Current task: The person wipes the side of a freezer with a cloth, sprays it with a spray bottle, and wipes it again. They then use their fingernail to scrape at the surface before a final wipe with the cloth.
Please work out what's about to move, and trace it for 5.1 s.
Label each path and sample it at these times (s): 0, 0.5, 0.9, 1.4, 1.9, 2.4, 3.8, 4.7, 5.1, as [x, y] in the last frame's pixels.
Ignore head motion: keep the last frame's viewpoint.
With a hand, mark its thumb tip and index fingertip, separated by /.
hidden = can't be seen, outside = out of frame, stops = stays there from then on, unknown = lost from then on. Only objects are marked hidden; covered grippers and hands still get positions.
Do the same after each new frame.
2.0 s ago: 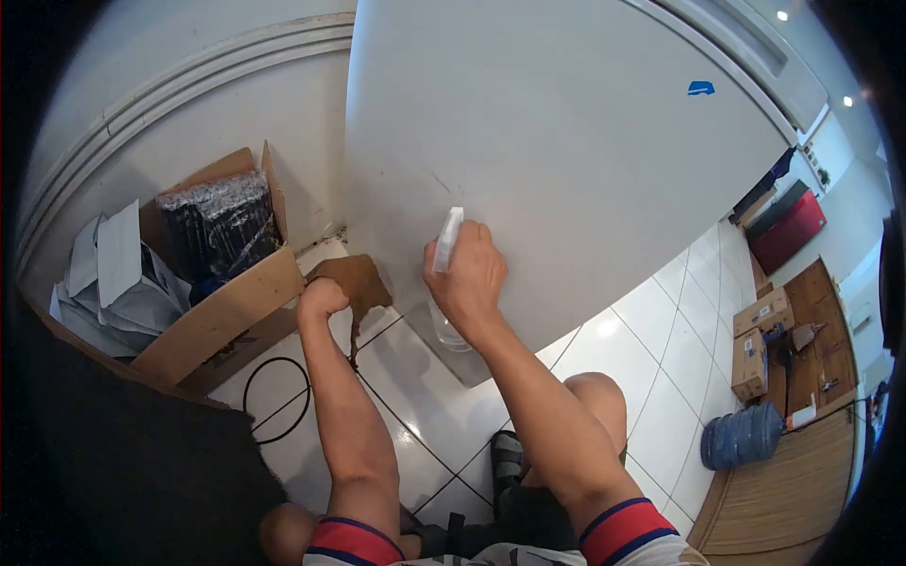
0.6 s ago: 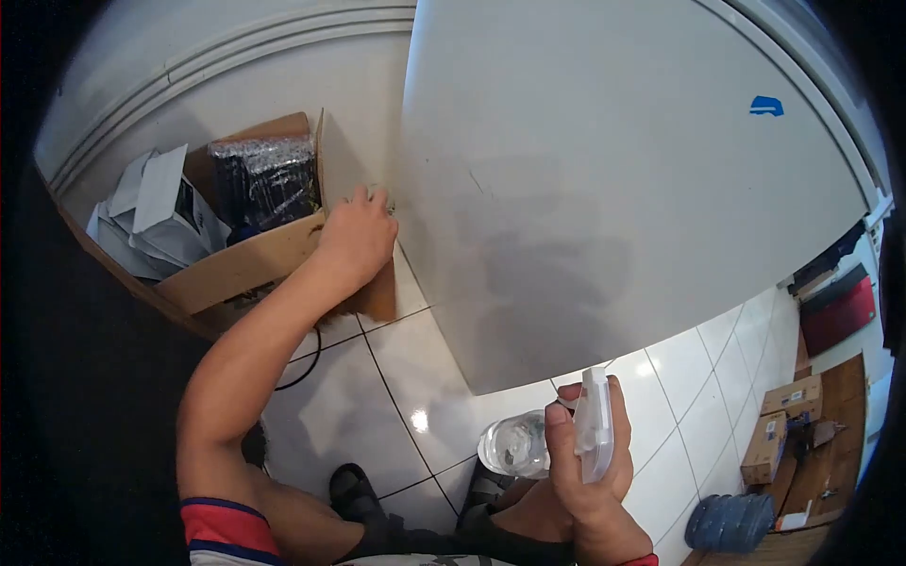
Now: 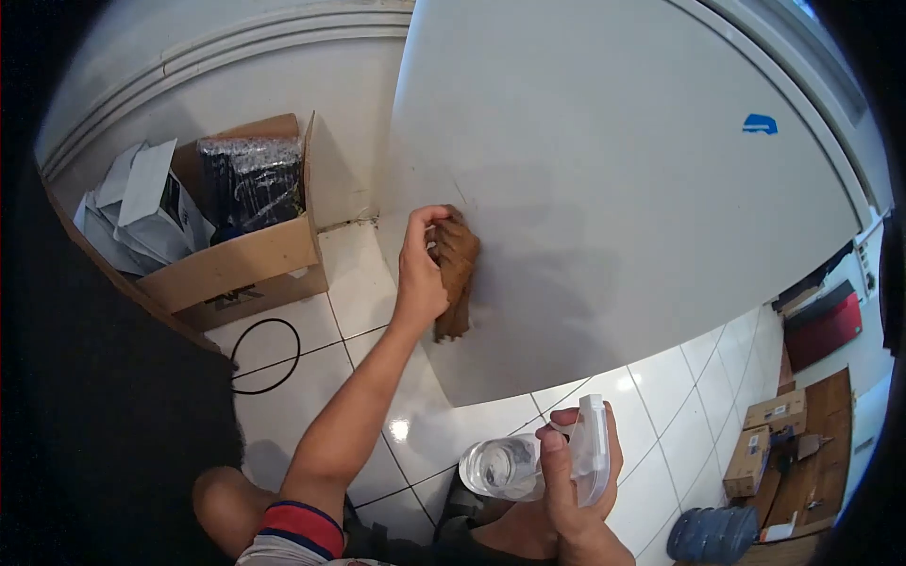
brown cloth: [454, 266] [460, 259] [457, 258] [444, 269] [439, 276] [447, 269] [480, 286] [463, 218] [345, 181]
clear spray bottle: [531, 464] [523, 452] [521, 449] [517, 454] [514, 455] [514, 463] [532, 452] [486, 424] [428, 299]
left hand: [472, 249]/[457, 219] [453, 249]/[451, 234] [458, 244]/[457, 230] [450, 237]/[453, 226] [445, 230]/[444, 220] [450, 240]/[454, 229] [473, 276]/[460, 259] [434, 191]/[428, 171] [308, 162]/[332, 153]
right hand: [548, 437]/[560, 427] [551, 429]/[565, 415] [553, 422]/[566, 411] [551, 427]/[566, 415] [548, 429]/[564, 415] [549, 433]/[565, 420] [563, 423]/[575, 412] [501, 394]/[519, 385] [427, 267]/[445, 260]

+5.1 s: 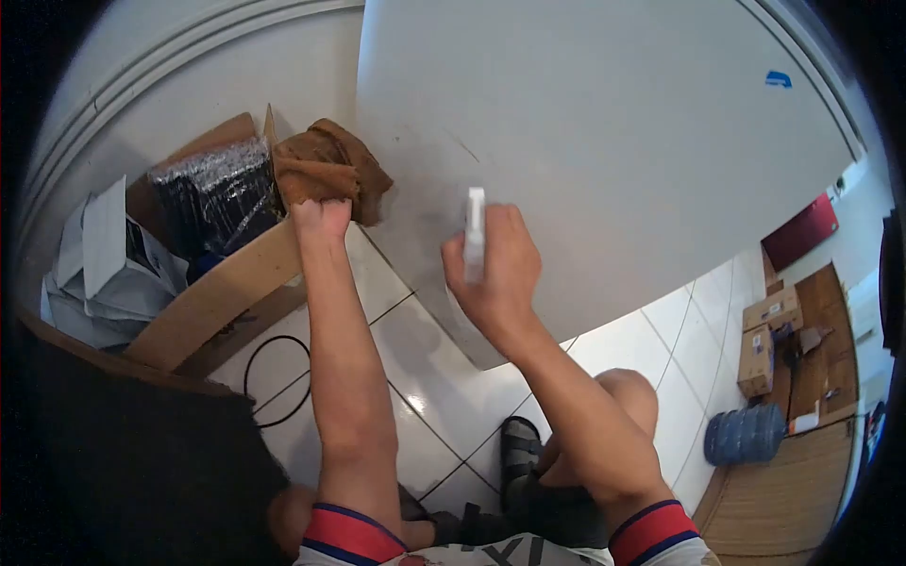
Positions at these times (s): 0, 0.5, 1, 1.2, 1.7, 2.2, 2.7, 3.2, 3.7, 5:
brown cloth: [330, 167] [381, 167] [410, 163] [416, 163] [459, 157] [478, 182] [465, 154] [470, 186] [508, 203] [441, 172]
clear spray bottle: [471, 269] [421, 212] [448, 237] [470, 262] [586, 378] [611, 376] [627, 382] [621, 382] [628, 382] [577, 328]
left hand: [285, 157]/[308, 140] [369, 161]/[377, 151] [413, 160]/[402, 138] [419, 161]/[407, 136] [476, 163]/[455, 135] [487, 177]/[474, 154] [466, 151]/[462, 129] [477, 178]/[467, 153] [520, 212]/[498, 163] [491, 185]/[437, 142]
right hand: [461, 236]/[481, 224] [412, 173]/[434, 161] [442, 194]/[465, 185] [464, 227]/[485, 216] [596, 346]/[604, 332] [621, 355]/[632, 337] [638, 360]/[646, 346] [632, 360]/[643, 342] [621, 408]/[606, 376] [578, 320]/[577, 302]

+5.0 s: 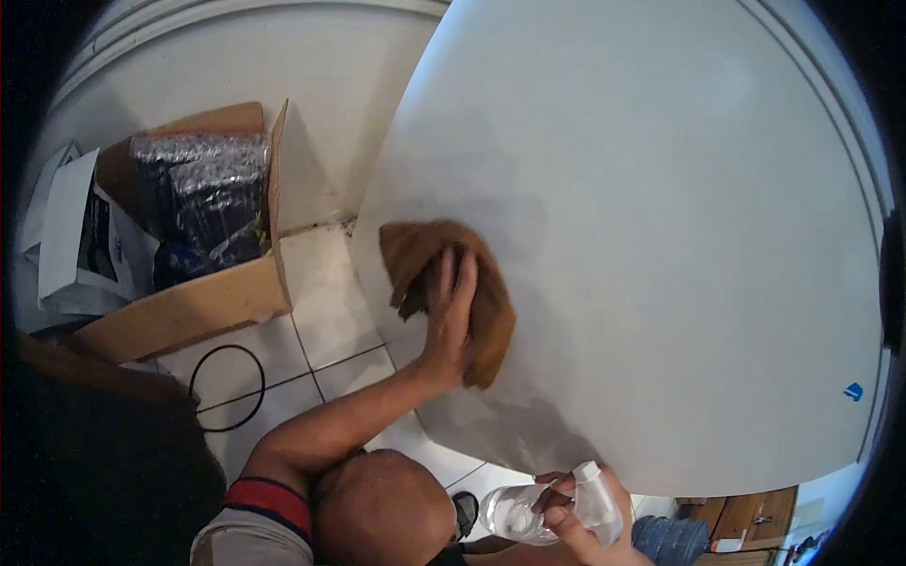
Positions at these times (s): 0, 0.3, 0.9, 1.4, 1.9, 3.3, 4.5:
brown cloth: [460, 280] [460, 280] [486, 276] [485, 267] [471, 258] [444, 218] [343, 339]
clear spray bottle: [545, 511] [532, 501] [534, 498] [543, 509] [551, 507] [527, 517] [546, 536]
left hand: [510, 316]/[467, 241] [516, 340]/[489, 264] [517, 328]/[497, 237] [511, 306]/[475, 213] [494, 263]/[473, 178] [505, 291]/[480, 200] [352, 314]/[361, 279]
right hand: [549, 506]/[554, 482] [537, 499]/[546, 480] [528, 510]/[537, 484] [539, 534]/[544, 496] [542, 523]/[549, 487] [523, 521]/[530, 494] [530, 541]/[548, 501]

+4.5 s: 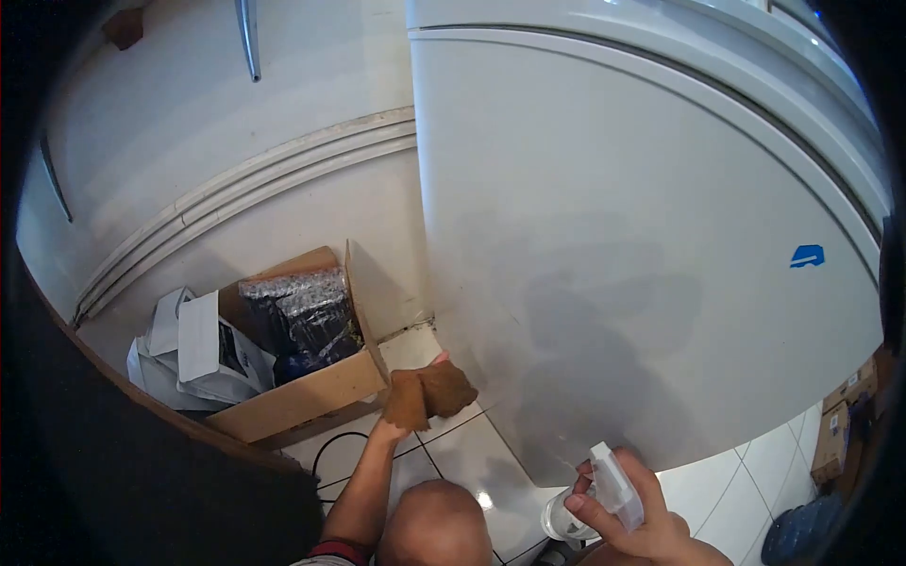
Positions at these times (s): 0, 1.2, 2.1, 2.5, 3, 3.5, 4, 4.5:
brown cloth: [429, 392] [481, 341] [491, 326] [488, 309] [501, 313] [506, 326] [510, 317] [517, 337]
clear spray bottle: [587, 504] [510, 397] [498, 375] [541, 465] [574, 477] [571, 476] [564, 479] [561, 477]
left hand: [430, 371]/[435, 348] [498, 335]/[488, 306] [539, 348]/[527, 314] [524, 321]/[517, 295] [503, 307]/[496, 299] [513, 312]/[509, 306] [514, 311]/[512, 308] [519, 335]/[517, 323]
right hand: [569, 507]/[586, 472] [496, 388]/[520, 367] [495, 356]/[510, 345] [537, 458]/[552, 431] [573, 476]/[588, 450] [573, 477]/[585, 451] [567, 473]/[583, 450] [564, 473]/[577, 449]

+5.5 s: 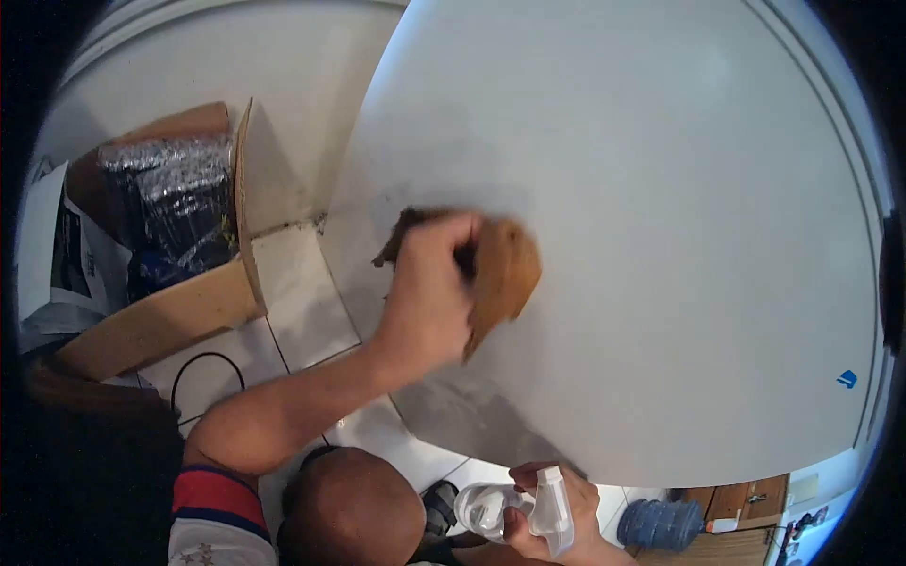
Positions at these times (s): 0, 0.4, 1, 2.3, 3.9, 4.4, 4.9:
brown cloth: [494, 275] [496, 269] [489, 297] [344, 195] [361, 222] [346, 190] [353, 189]
clear spray bottle: [511, 511] [515, 515] [521, 520] [428, 436] [490, 529] [501, 504] [495, 498]
left hand: [512, 292]/[499, 270] [532, 274]/[520, 243] [527, 304]/[518, 279] [374, 209]/[363, 179] [393, 214]/[373, 175] [354, 183]/[346, 162] [358, 183]/[354, 163]
right hand: [513, 509]/[526, 482] [518, 511]/[530, 484] [528, 510]/[540, 487] [429, 417]/[445, 398] [492, 542]/[495, 506] [507, 519]/[506, 492] [499, 513]/[503, 482]

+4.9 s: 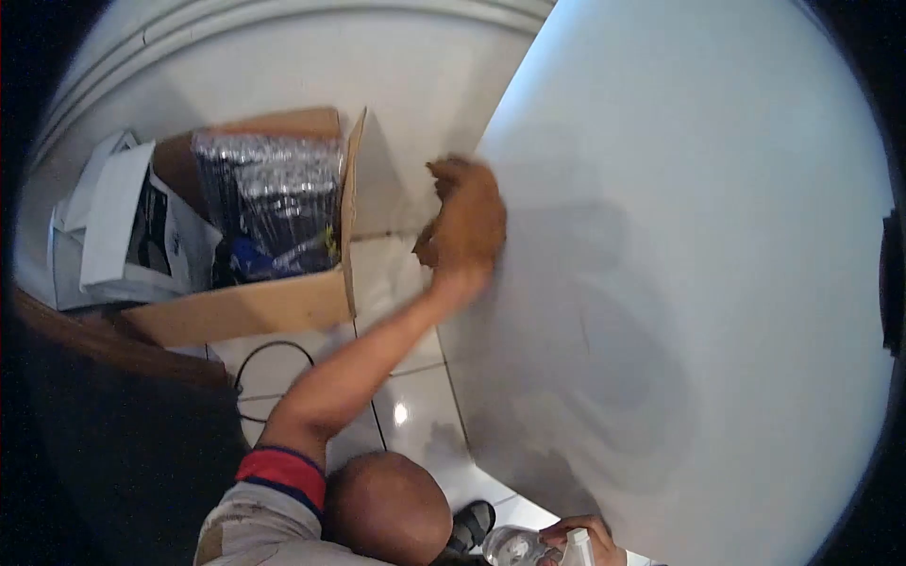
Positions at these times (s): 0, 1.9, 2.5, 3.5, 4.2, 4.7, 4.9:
brown cloth: [466, 219] [520, 276] [482, 268] [457, 205] [462, 230] [482, 243] [516, 305]
clear spray bottle: [537, 550] [535, 545] [538, 554] [517, 541] [477, 347] [509, 479] [511, 561]
left hand: [472, 215]/[470, 193] [556, 289]/[561, 259] [492, 261]/[485, 238] [492, 230]/[491, 218] [491, 246]/[489, 226] [517, 260]/[511, 233] [546, 310]/[548, 275]
right hand: [535, 565]/[549, 537] [537, 556]/[557, 526] [544, 563]/[558, 537] [525, 534]/[539, 509] [477, 301]/[511, 299] [492, 464]/[528, 448] [508, 553]/[536, 533]

